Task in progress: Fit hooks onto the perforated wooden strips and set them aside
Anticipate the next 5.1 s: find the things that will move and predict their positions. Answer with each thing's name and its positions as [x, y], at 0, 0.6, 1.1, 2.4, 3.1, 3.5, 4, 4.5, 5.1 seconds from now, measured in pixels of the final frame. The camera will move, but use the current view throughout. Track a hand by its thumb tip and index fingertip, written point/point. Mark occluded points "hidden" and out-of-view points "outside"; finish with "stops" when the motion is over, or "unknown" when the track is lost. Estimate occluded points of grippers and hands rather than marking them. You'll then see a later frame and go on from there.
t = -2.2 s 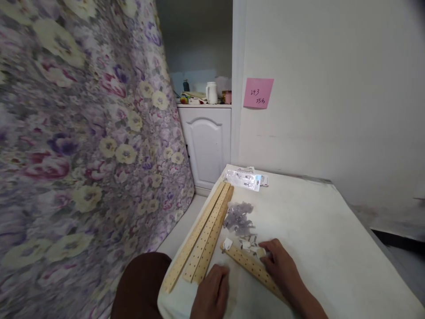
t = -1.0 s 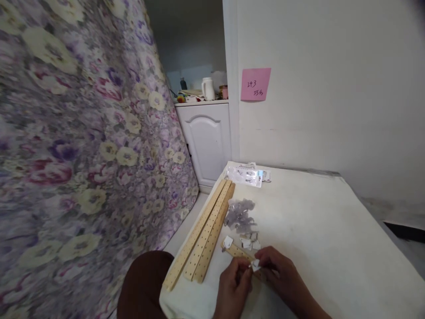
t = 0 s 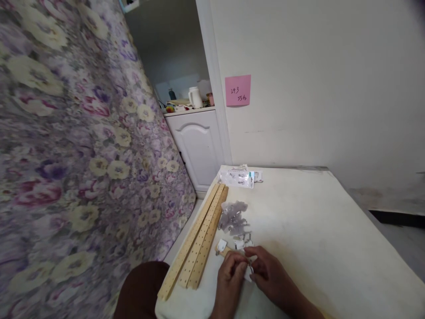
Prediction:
white adhesive hook: [251, 261] [251, 271] [255, 261] [248, 269] stops
left hand: [246, 262]/[249, 267] [251, 272]/[248, 279] [247, 271]/[249, 271] [238, 299]/[246, 298] [238, 298]/[245, 297] [236, 296]/[241, 285] [237, 296]/[241, 284] [235, 291]/[243, 271] [233, 292]/[246, 271]
right hand: [257, 279]/[244, 254] [254, 273]/[247, 254] [257, 263]/[256, 258] [251, 264]/[246, 261] [251, 264]/[246, 263] [251, 264]/[246, 264] [251, 264]/[246, 264] [251, 265]/[245, 265] [249, 269]/[245, 264]

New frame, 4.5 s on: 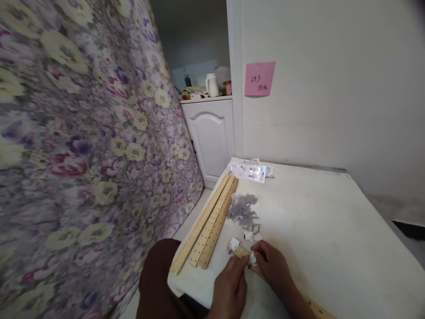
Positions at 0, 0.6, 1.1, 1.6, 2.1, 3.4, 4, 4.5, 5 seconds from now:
white adhesive hook: [253, 259] [254, 257] [255, 257] [254, 257] [245, 245] stops
white adhesive hook: [258, 237] [258, 237] [258, 237] [258, 237] [258, 237] [258, 237] [256, 234] [261, 247] [257, 285]
left hand: [242, 275]/[251, 257] [239, 275]/[254, 258] [239, 274]/[253, 258] [239, 274]/[251, 256] [234, 270]/[240, 276] [236, 278]/[240, 280] unknown
right hand: [259, 253]/[253, 252] [257, 257]/[252, 252] [256, 261]/[252, 254] [257, 261]/[253, 246] [282, 290]/[278, 278] [268, 251]/[265, 249] [259, 239]/[261, 233] [260, 252]/[264, 242] [262, 293]/[254, 281]

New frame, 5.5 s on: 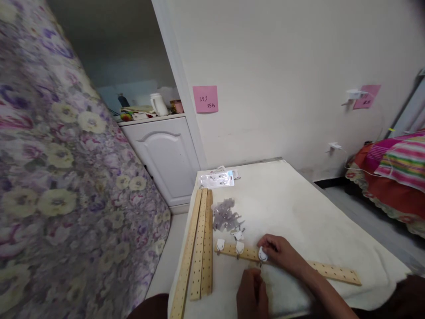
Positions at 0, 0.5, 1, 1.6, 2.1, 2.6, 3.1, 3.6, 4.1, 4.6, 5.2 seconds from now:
left hand: [261, 282]/[261, 276] [254, 277]/[259, 270] [256, 280]/[257, 258] [256, 278]/[258, 255] [250, 273]/[253, 258] [252, 278]/[256, 260] [254, 277]/[257, 254] stops

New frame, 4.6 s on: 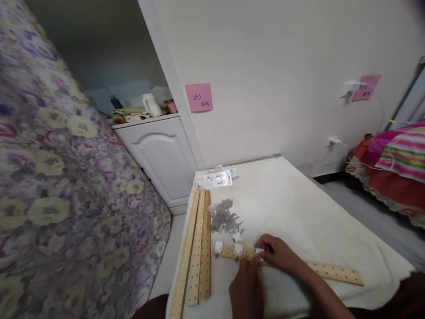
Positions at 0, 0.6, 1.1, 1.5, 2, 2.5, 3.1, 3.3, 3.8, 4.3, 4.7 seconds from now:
white adhesive hook: [240, 232] [240, 232] [241, 229] [260, 232] [272, 252] [280, 257] [286, 257] stops
left hand: [254, 279]/[258, 256] [253, 280]/[258, 255] [250, 275]/[255, 263] [252, 273]/[256, 271] [278, 271]/[274, 265] [283, 273]/[286, 276] [286, 280]/[290, 269] [287, 285]/[295, 278] [283, 289]/[285, 273] [281, 292]/[282, 264] [280, 292]/[281, 263]
right hand: [265, 255]/[258, 250] [263, 253]/[258, 248] [247, 232]/[243, 233] [266, 243]/[267, 242] [279, 271]/[282, 273] [288, 265]/[285, 265] [287, 255]/[287, 257] [287, 252]/[288, 254] stops

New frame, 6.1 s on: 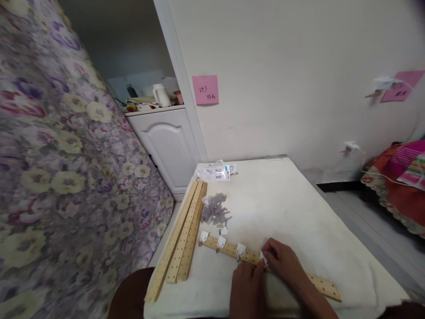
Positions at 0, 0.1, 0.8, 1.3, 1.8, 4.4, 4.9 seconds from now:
white adhesive hook: hidden hidden hidden [218, 228] [218, 228] [218, 218] [263, 231]
left hand: [256, 285]/[263, 262] [256, 286]/[263, 262] [255, 284]/[263, 262] [253, 287]/[261, 276] [254, 293]/[260, 263] unknown
right hand: [267, 252]/[267, 257] [267, 254]/[267, 258] [269, 261]/[266, 257] [270, 254]/[269, 252] [266, 261]/[265, 257] [223, 222]/[222, 224] [266, 227]/[267, 235]

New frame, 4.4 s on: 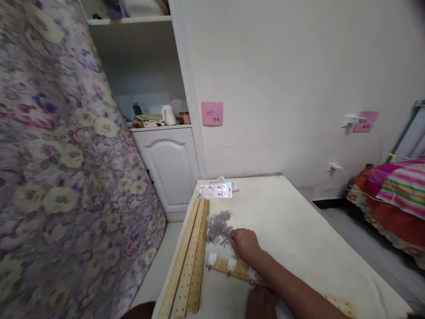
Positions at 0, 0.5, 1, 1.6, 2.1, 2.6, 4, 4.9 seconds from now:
white adhesive hook: [230, 236] [278, 247] [310, 297] [316, 284] [311, 284] stops
right hand: [234, 240]/[233, 243] [280, 243]/[281, 251] [308, 283]/[303, 294] [312, 280]/[309, 280] [309, 278]/[304, 278] [308, 277]/[303, 279] [314, 281]/[305, 281] [315, 286]/[303, 276]

